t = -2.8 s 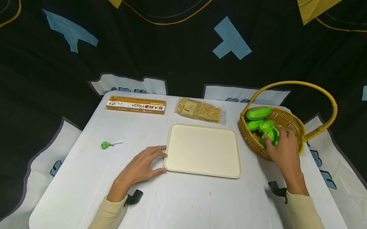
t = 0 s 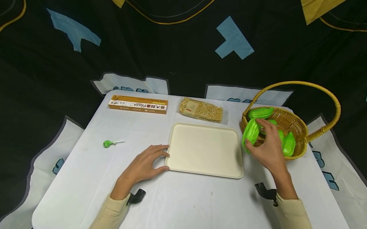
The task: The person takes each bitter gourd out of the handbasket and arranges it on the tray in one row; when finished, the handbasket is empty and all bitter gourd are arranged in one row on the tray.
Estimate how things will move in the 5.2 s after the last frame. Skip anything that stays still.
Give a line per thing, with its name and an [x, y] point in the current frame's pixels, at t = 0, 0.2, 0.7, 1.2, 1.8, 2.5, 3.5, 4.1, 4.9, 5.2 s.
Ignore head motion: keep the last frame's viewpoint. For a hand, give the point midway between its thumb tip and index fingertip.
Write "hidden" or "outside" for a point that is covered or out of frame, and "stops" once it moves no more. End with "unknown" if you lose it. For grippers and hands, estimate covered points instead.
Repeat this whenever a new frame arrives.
green bitter gourd: [251, 134] [238, 137] [211, 140] [194, 139] [181, 137] [177, 136] stops
right hand: [246, 131] [234, 131] [206, 134] [188, 133] [175, 131] [172, 129] [199, 122] [230, 116] [263, 112] [262, 111]

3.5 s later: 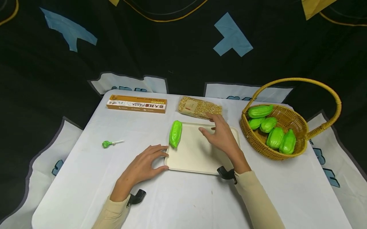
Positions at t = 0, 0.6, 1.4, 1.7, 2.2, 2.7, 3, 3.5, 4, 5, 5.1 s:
green bitter gourd: [260, 111] [260, 111] [260, 111] [260, 111] [259, 111] [259, 111] [259, 111] [260, 111] [260, 111] [266, 117] [262, 118]
right hand: [198, 121] [229, 115] [263, 110] [262, 108] [260, 107] [257, 109] [261, 106] [261, 106] [262, 105] [266, 110] [264, 111]

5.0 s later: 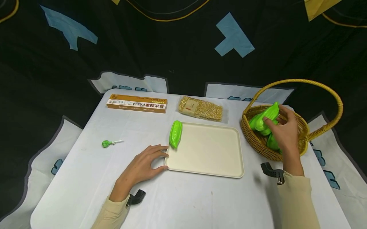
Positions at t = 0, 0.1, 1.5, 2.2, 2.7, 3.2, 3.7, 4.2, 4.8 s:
green bitter gourd: [267, 118] [263, 119] [210, 133] [193, 137] [188, 137] stops
right hand: [267, 111] [265, 112] [207, 127] [189, 131] [184, 130] [182, 130] [183, 129] [196, 125] [216, 122]

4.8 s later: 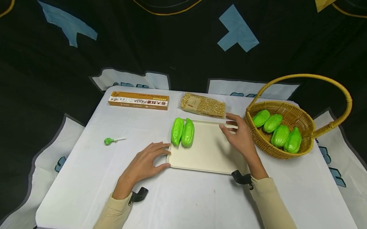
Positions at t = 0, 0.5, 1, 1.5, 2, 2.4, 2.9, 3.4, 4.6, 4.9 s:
green bitter gourd: [272, 123] [272, 123] [272, 123] [272, 123] [272, 122] [271, 122] [272, 122] [277, 119] [256, 124] [244, 126]
right hand: [219, 119] [243, 114] [264, 114] [269, 116] [272, 113] [271, 116] [271, 116] [275, 113] [254, 118] [242, 121]

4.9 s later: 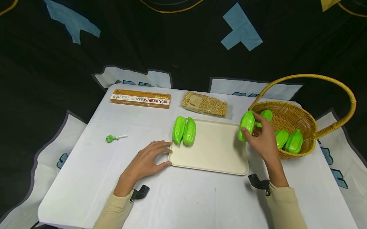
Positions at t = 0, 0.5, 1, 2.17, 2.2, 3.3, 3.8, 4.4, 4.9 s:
green bitter gourd: [247, 126] [226, 132] [209, 134] [200, 134] stops
right hand: [244, 120] [223, 126] [205, 129] [196, 128] [196, 128] [241, 112] [258, 108] [260, 109] [264, 113]

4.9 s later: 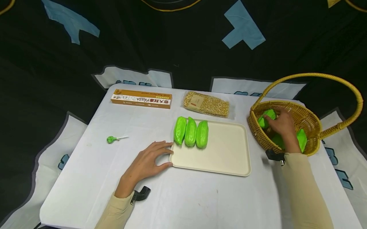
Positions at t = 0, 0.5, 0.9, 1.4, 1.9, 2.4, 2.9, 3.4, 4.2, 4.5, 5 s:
green bitter gourd: [267, 118] [267, 118] [269, 118] [272, 119] [274, 119] [263, 121] [246, 128] [228, 135] [215, 137] stops
right hand: [267, 113] [265, 113] [267, 112] [270, 112] [272, 111] [261, 114] [244, 122] [225, 128] [211, 130] [210, 129] [214, 129]

